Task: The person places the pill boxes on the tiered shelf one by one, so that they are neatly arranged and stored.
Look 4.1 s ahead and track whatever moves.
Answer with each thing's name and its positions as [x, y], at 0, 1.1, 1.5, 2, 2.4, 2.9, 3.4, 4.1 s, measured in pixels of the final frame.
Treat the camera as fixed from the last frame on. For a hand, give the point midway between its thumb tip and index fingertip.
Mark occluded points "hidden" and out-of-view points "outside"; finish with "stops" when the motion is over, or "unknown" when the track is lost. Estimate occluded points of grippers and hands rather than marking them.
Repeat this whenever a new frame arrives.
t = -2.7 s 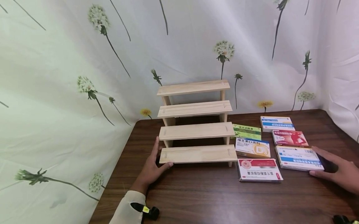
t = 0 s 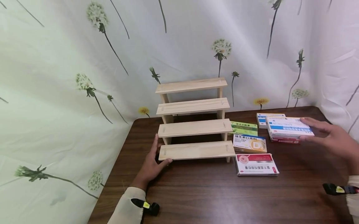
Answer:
white and blue pill box: [289, 128] [266, 91] [257, 85] [244, 78] [227, 76] [208, 78] [190, 81] [182, 84]
right hand: [292, 126] [267, 92] [258, 84] [245, 75] [228, 73] [209, 76] [191, 80] [182, 82]

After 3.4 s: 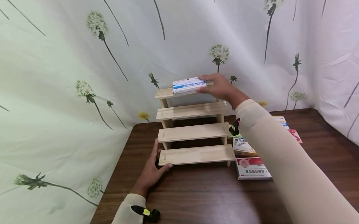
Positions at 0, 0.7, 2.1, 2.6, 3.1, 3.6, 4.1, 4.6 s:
white and blue pill box: [189, 85] [181, 88] [177, 89] stops
right hand: [190, 84] [181, 86] [176, 87] [175, 87] [178, 91] [185, 87] [193, 93] [207, 99]

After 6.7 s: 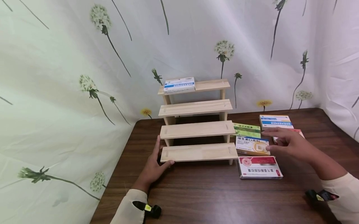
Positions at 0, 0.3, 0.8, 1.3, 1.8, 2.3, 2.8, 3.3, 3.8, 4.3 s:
white and red pill box: [260, 167] [260, 167] [260, 167] [260, 167] [260, 168] [261, 169] [261, 169] [262, 170] [265, 170] [268, 169]
right hand: [257, 141] [262, 149] [266, 159] [267, 164] [267, 166] [265, 167] [265, 168] [267, 168] [271, 165] [274, 164]

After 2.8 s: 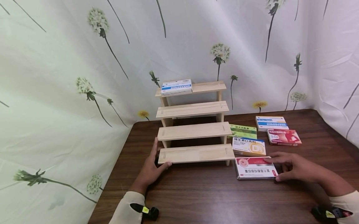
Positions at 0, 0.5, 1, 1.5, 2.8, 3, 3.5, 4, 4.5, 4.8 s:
white and red pill box: [256, 168] [257, 169] [260, 168] [263, 167] [267, 143] [267, 139] [262, 129] [256, 116] [246, 102] [242, 98]
right hand: [262, 168] [263, 168] [267, 165] [270, 164] [275, 144] [274, 140] [270, 129] [264, 116] [255, 102] [249, 97]

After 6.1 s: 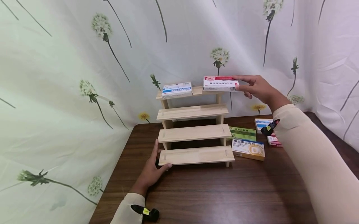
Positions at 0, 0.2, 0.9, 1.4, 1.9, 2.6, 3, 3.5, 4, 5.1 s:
white and red pill box: [221, 83] [218, 85] [212, 87] [209, 87] stops
right hand: [226, 82] [224, 83] [216, 83] [213, 84] [213, 84] [213, 85] [214, 86] [222, 86] [228, 87] [243, 104]

